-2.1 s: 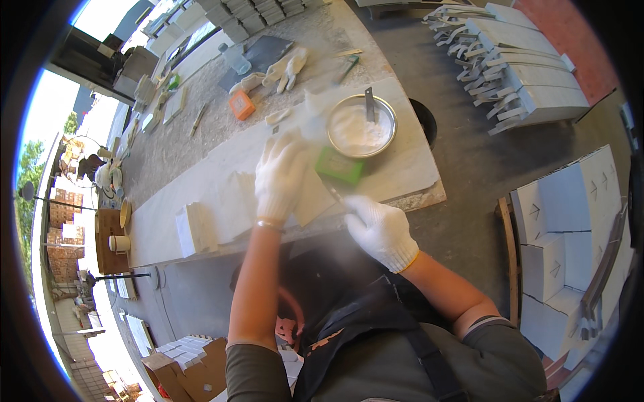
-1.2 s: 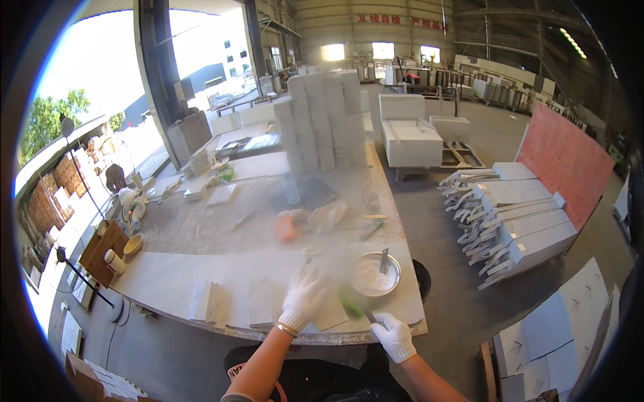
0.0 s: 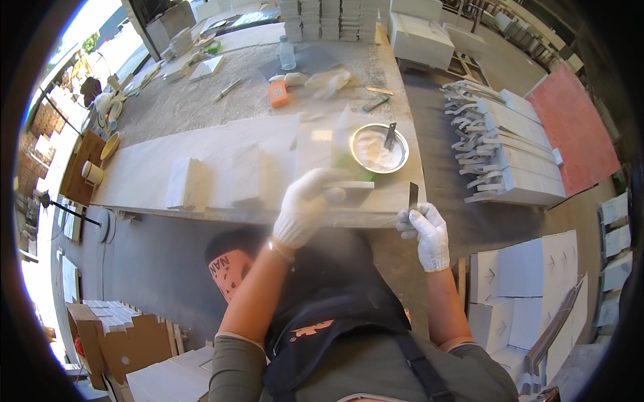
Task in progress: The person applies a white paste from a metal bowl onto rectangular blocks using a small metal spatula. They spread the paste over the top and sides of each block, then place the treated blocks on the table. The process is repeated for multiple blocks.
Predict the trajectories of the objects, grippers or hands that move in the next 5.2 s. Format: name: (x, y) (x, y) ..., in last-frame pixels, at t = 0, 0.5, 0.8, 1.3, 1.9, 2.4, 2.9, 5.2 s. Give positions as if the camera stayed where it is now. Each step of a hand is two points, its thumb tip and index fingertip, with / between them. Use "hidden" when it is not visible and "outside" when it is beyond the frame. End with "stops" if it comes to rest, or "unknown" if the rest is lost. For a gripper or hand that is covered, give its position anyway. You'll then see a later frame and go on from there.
small metal spatula: (414, 197) (402, 190) (393, 175) (358, 180) (371, 178) (372, 172) (376, 170) (406, 185)
white rectangular marble tile: (344, 189) (354, 183) (358, 189) (359, 192) (365, 192) (363, 188) (364, 187) (327, 159)
left hand: (335, 193)/(340, 176) (354, 187)/(356, 175) (349, 196)/(359, 176) (347, 194)/(359, 176) (356, 193)/(359, 173) (353, 192)/(355, 173) (358, 193)/(360, 177) (345, 154)/(349, 142)
right hand: (412, 213)/(408, 214) (411, 204)/(405, 195) (407, 179)/(401, 171) (378, 178)/(365, 171) (392, 185)/(384, 172) (389, 183)/(384, 166) (389, 184)/(386, 168) (416, 200)/(414, 186)

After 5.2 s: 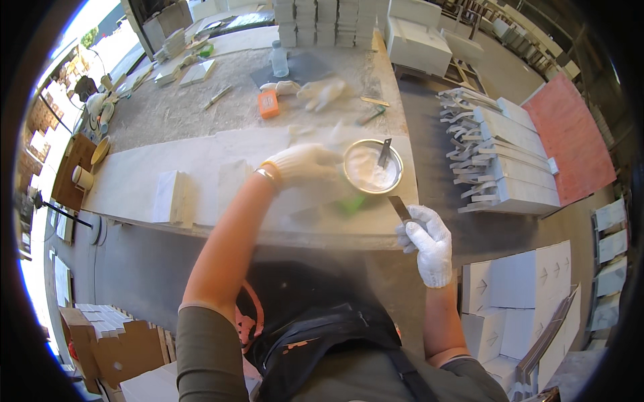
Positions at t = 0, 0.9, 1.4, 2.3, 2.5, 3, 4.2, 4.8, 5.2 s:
small metal spatula: (399, 209) (333, 183) (330, 180) (341, 189) (335, 192) (325, 197) (379, 216) (373, 179) (384, 185)
white rectangular marble tile: (317, 179) (314, 189) (313, 188) (313, 189) (312, 190) (313, 190) (309, 187) (306, 184) (297, 243)
left hand: (336, 175)/(341, 161) (317, 212)/(315, 170) (315, 211)/(314, 172) (316, 210)/(314, 170) (318, 211)/(316, 172) (317, 206)/(316, 168) (312, 222)/(307, 179) (305, 190)/(308, 179) (301, 229)/(302, 215)
right hand: (410, 225)/(408, 209) (346, 194)/(339, 180) (344, 192)/(336, 176) (352, 201)/(348, 185) (344, 206)/(341, 189) (338, 210)/(335, 192) (385, 229)/(385, 212) (377, 177)/(378, 173) (335, 229)/(321, 209)

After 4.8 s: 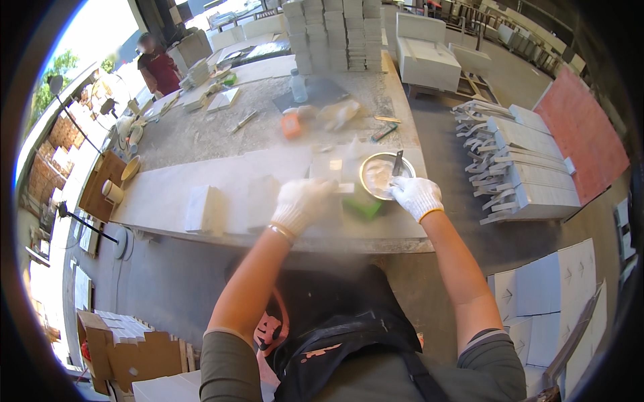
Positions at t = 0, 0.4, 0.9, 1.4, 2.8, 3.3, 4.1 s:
green block: (362, 206) (362, 206) (362, 206) (362, 206) (363, 212) (381, 221) (324, 257)
white rectangular marble tile: (327, 193) (318, 241) (315, 280) (314, 288) (295, 251) (294, 250) (290, 251)
left hand: (327, 199)/(329, 189) (322, 228)/(324, 218) (314, 269)/(319, 260) (320, 274)/(322, 266) (299, 256)/(294, 245) (294, 255)/(291, 244) (289, 257)/(286, 244)
right hand: (391, 186)/(394, 184) (350, 224)/(340, 210) (339, 225)/(333, 227) (333, 269)/(329, 265) (363, 232)/(372, 215) (389, 239)/(387, 197) (342, 285)/(332, 244)

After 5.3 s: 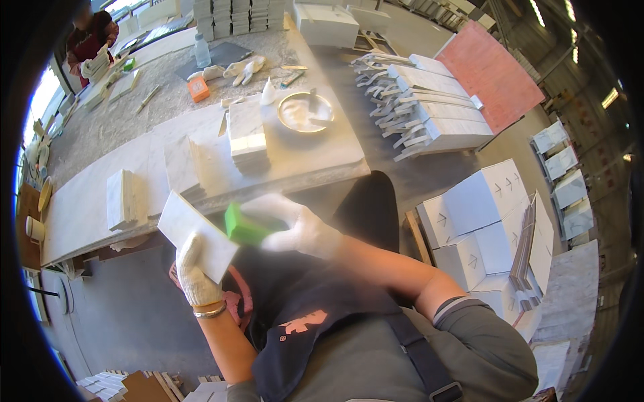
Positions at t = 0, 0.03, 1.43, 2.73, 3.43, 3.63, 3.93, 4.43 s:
green block: (247, 225) (249, 228) (304, 188) (306, 182) (296, 174) (295, 179) (304, 176) (296, 173)
white rectangular marble tile: (198, 236) (199, 237) (250, 202) (244, 189) (238, 192) (243, 193) (247, 194) (239, 193)
left hand: (191, 238)/(194, 224) (191, 240)/(194, 227) (251, 203)/(243, 193) (250, 193)/(240, 187) stops
right hand: (266, 253)/(243, 208) (267, 251)/(246, 208) (317, 221)/(305, 185) (307, 211)/(313, 165) (301, 207)/(306, 157) (303, 212)/(311, 160) (307, 209)/(311, 162) (302, 205)/(305, 153)

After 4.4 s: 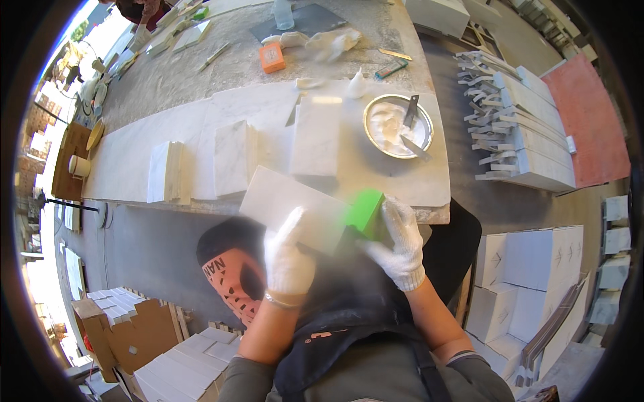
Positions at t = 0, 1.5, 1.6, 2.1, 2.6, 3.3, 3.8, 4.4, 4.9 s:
green block: (364, 215) (364, 166) stops
white rectangular marble tile: (294, 209) (315, 217) (314, 217) (243, 173) (235, 161) (230, 159) stops
white rectangular marble tile: (315, 136) (315, 136) (315, 136) (315, 136) (315, 136) (315, 136) (315, 136) (321, 161) (322, 183)
left hand: (302, 223)/(294, 205) (319, 227)/(321, 213) (317, 228)/(319, 212) (238, 169)/(244, 160) (225, 154)/(210, 148) (344, 165)/(346, 130) (275, 206)/(270, 182) (288, 217)/(299, 202) (290, 204)/(312, 200)
right hand: (360, 244)/(382, 197) (378, 206)/(378, 190) (362, 223)/(361, 206) (346, 248)/(343, 235) (353, 241)/(350, 227) (379, 218)/(376, 205) (354, 201)/(353, 174) (364, 218)/(358, 197) (353, 205)/(341, 205)

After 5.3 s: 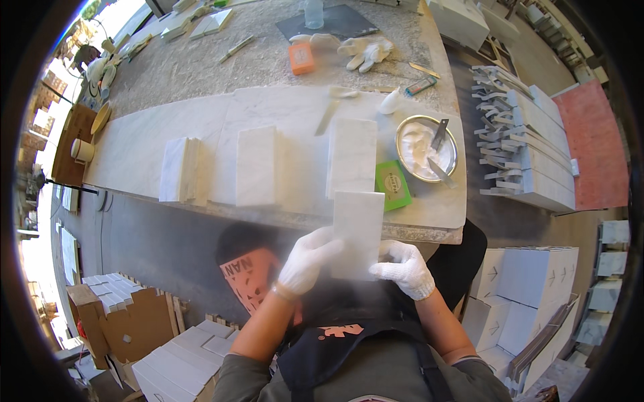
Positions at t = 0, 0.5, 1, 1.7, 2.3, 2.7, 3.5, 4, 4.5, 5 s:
white rectangular marble tile: (356, 234) (366, 257) (254, 172) stops
white rectangular marble tile: (353, 157) (353, 157) (353, 157) (353, 157) (353, 157) (361, 160) (355, 146) (365, 143) (378, 148) (372, 148)
left hand: (341, 243)/(347, 233) (349, 266)/(354, 252) (237, 178)/(242, 170) (344, 146)/(341, 113) (324, 221)/(328, 204) (331, 213)/(328, 184) (365, 214)/(352, 171) (356, 215)/(343, 184) (351, 214)/(332, 169) (354, 214)/(332, 169)
right hand: (372, 268)/(366, 255) (416, 209)/(400, 210) (413, 222)/(399, 221) (402, 220)/(388, 218) (400, 216)/(389, 209) (382, 216)/(378, 194) (451, 185)/(456, 171) (458, 176)/(456, 168) (446, 174)/(442, 167) (450, 172)/(446, 164)

